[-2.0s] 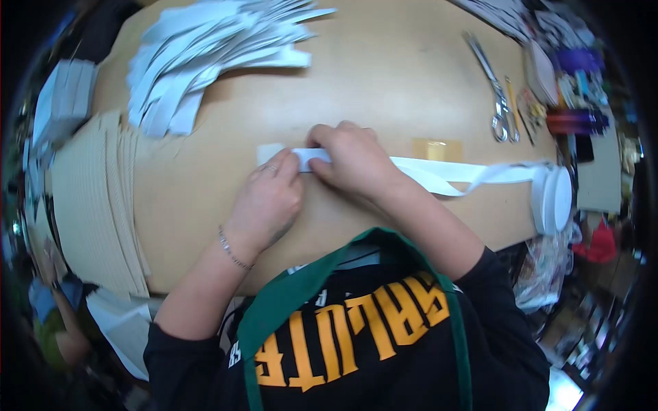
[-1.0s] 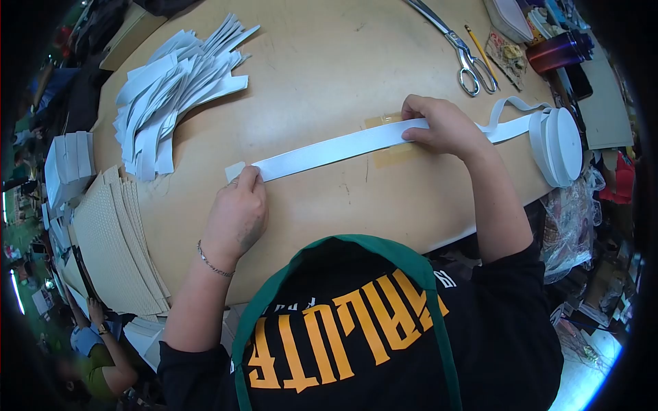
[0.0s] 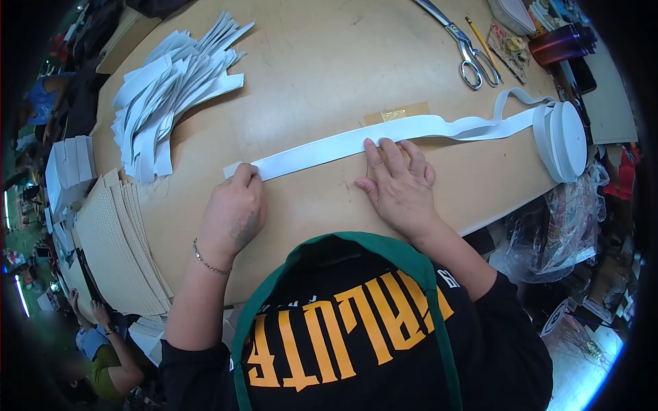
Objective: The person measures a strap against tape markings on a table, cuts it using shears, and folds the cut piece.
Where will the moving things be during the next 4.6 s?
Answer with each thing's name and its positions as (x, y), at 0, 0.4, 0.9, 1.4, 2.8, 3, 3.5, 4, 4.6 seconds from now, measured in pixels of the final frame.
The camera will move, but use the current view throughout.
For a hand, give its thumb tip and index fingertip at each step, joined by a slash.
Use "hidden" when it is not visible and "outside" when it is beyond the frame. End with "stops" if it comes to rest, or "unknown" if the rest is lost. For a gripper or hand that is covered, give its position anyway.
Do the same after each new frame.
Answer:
long white strap: (372, 135) (360, 140) (363, 139) (367, 137) (360, 142) (364, 140) (359, 140) (349, 142) (377, 134)
left hand: (253, 197)/(256, 183) (256, 199)/(272, 168) (259, 201)/(271, 169) (259, 201)/(272, 170) (259, 200)/(271, 170) (260, 200)/(271, 171) (263, 204)/(267, 171) (270, 212)/(268, 174) (293, 192)/(298, 154)
right hand: (362, 182)/(372, 146) (354, 191)/(362, 149) (322, 216)/(329, 159) (334, 205)/(343, 151) (332, 188)/(319, 161) (363, 182)/(365, 149) (366, 180)/(365, 146) (368, 179)/(365, 145) (364, 182)/(368, 148)

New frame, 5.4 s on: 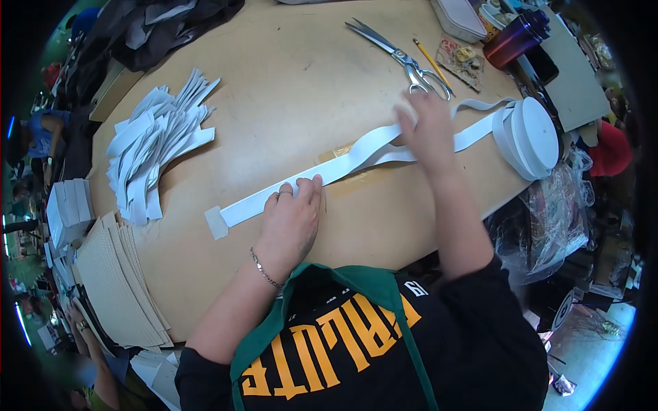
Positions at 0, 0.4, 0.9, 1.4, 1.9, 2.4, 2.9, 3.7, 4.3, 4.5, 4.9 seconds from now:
silver shears: (402, 59) (403, 60) (410, 57) (388, 261) (381, 256) (366, 237) (361, 235) (365, 231) (410, 120) (400, 61) (391, 56)
long white strap: (339, 167) (339, 174) (351, 175) (340, 177) (338, 178) (332, 176) (327, 177) (406, 167) (406, 167) (406, 167) (397, 166)
left hand: (303, 211)/(314, 175) (301, 214)/(313, 178) (300, 217)/(315, 179) (302, 212)/(313, 178) (300, 211)/(312, 175) (301, 213)/(314, 181) (302, 210)/(310, 181) (300, 212)/(310, 179) (313, 214)/(325, 176) stops
right hand: (395, 114)/(402, 96) (414, 92)/(424, 81) (415, 65)/(421, 74) (395, 297)/(400, 295) (384, 284)/(383, 292) (365, 265)/(374, 280) (358, 265)/(376, 281) (356, 263)/(370, 280) (400, 154)/(431, 164) (410, 88)/(431, 83) (389, 169)/(377, 127)

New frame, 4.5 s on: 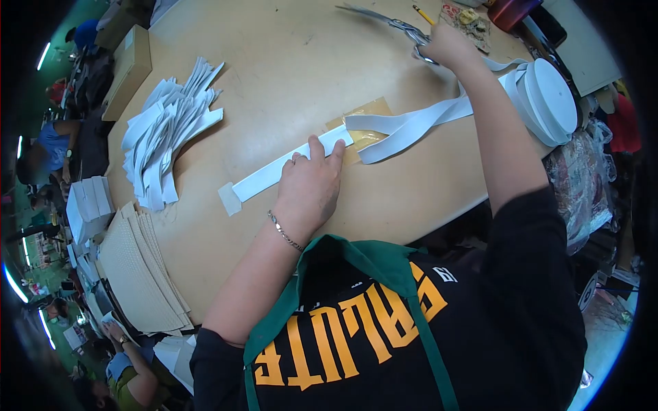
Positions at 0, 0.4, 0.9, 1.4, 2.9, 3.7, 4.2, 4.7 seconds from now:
long white strap: (422, 121) (406, 126) (429, 91) (429, 91) (429, 91) (458, 86) (434, 133) (426, 140)
left hand: (318, 180)/(335, 140) (317, 180)/(337, 140) (321, 182)/(343, 138) (319, 177)/(316, 133) (235, 104)/(219, 74) (410, 120)/(392, 99) (364, 205)/(343, 193) (342, 222)/(321, 211)
right hand: (415, 52)/(436, 46) (399, 132)/(381, 89) (372, 144)/(366, 131) (347, 143)/(342, 126) (520, 95)/(529, 84) (531, 125)/(545, 92) (572, 153)/(576, 129) (554, 132)/(557, 111)

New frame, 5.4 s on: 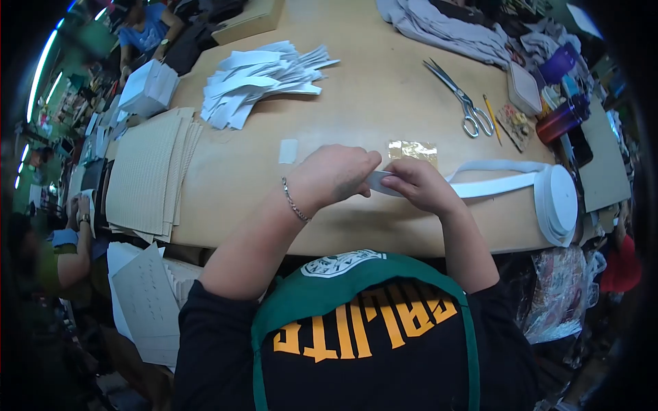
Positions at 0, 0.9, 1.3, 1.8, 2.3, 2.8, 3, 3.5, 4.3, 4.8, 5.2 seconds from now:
long white strap: (463, 189) (433, 179) (437, 179) (427, 179) (411, 161) (414, 160) (408, 160) (405, 160) (401, 154) (396, 154) (393, 154)
left hand: (362, 186)/(361, 168) (323, 151)/(328, 140) (328, 143)/(332, 136) (321, 137)/(326, 137) (302, 140)/(306, 142) (304, 144)/(311, 144) (307, 149)/(309, 149) (272, 161)/(270, 156) (300, 161)/(293, 155) stops
right hand: (382, 178)/(381, 174) (332, 145)/(336, 145) (337, 136)/(340, 141) (326, 146)/(334, 148) (446, 165)/(453, 166) (333, 152)/(335, 134) (324, 151)/(326, 148) (323, 151)/(327, 148) (323, 149)/(324, 147) (320, 147)/(317, 145) (320, 153)/(309, 149)

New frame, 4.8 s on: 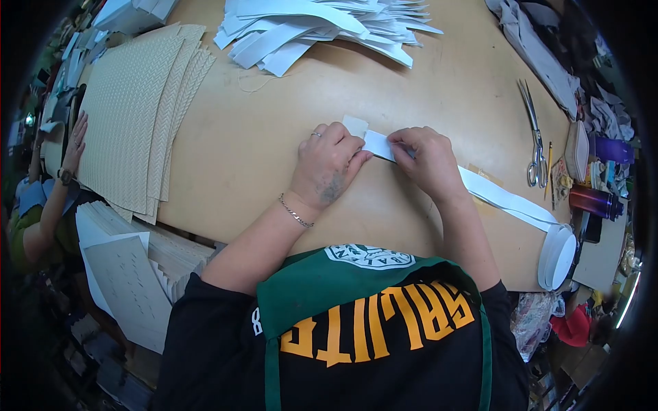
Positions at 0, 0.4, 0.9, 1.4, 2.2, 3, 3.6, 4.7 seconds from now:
left hand: (367, 155)/(359, 147) (364, 153)/(357, 145) (357, 154)/(357, 149) (356, 153)/(356, 148) (356, 151)/(355, 148) (354, 152)/(359, 141) (346, 156)/(351, 152) (345, 157)/(350, 153)
right hand: (398, 147)/(393, 141) (395, 154)/(381, 143) (396, 157)/(378, 143) (396, 158)/(379, 141) (402, 159)/(379, 143) (401, 159)/(376, 138) stops

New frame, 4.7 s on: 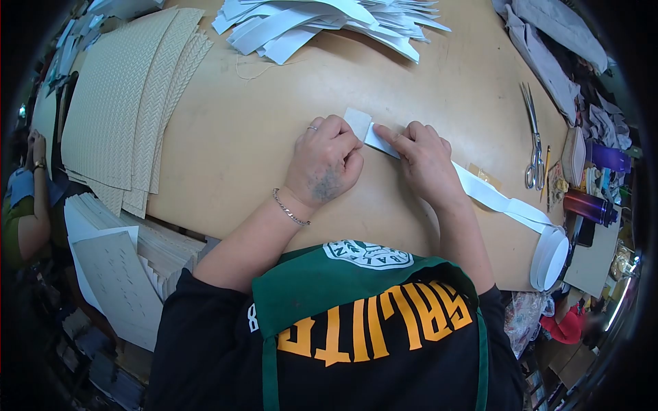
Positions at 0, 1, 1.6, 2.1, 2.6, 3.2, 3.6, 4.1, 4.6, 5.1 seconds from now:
silver shears: (536, 139) (536, 139) (536, 139) (536, 139) (536, 139) (536, 139) (536, 139) (534, 143) (539, 152) (462, 271)
long white strap: (468, 183) (480, 189) (476, 186) (477, 187) (483, 189) (488, 193) (485, 189) stops
left hand: (347, 151)/(354, 147) (369, 159)/(372, 150) (379, 173)/(422, 158) (386, 179)/(432, 165) (388, 181)/(434, 167) (461, 214)/(481, 197) (451, 204)/(472, 183) (451, 199)/(467, 183) stops
right hand: (405, 155)/(381, 131) (408, 160)/(407, 125) (488, 202)/(487, 181) (478, 200)/(490, 181) (444, 209)/(468, 188) (437, 209)/(462, 185) (439, 211)/(464, 187) (532, 177)/(541, 170) (534, 174)/(537, 184) (443, 308)/(435, 311)

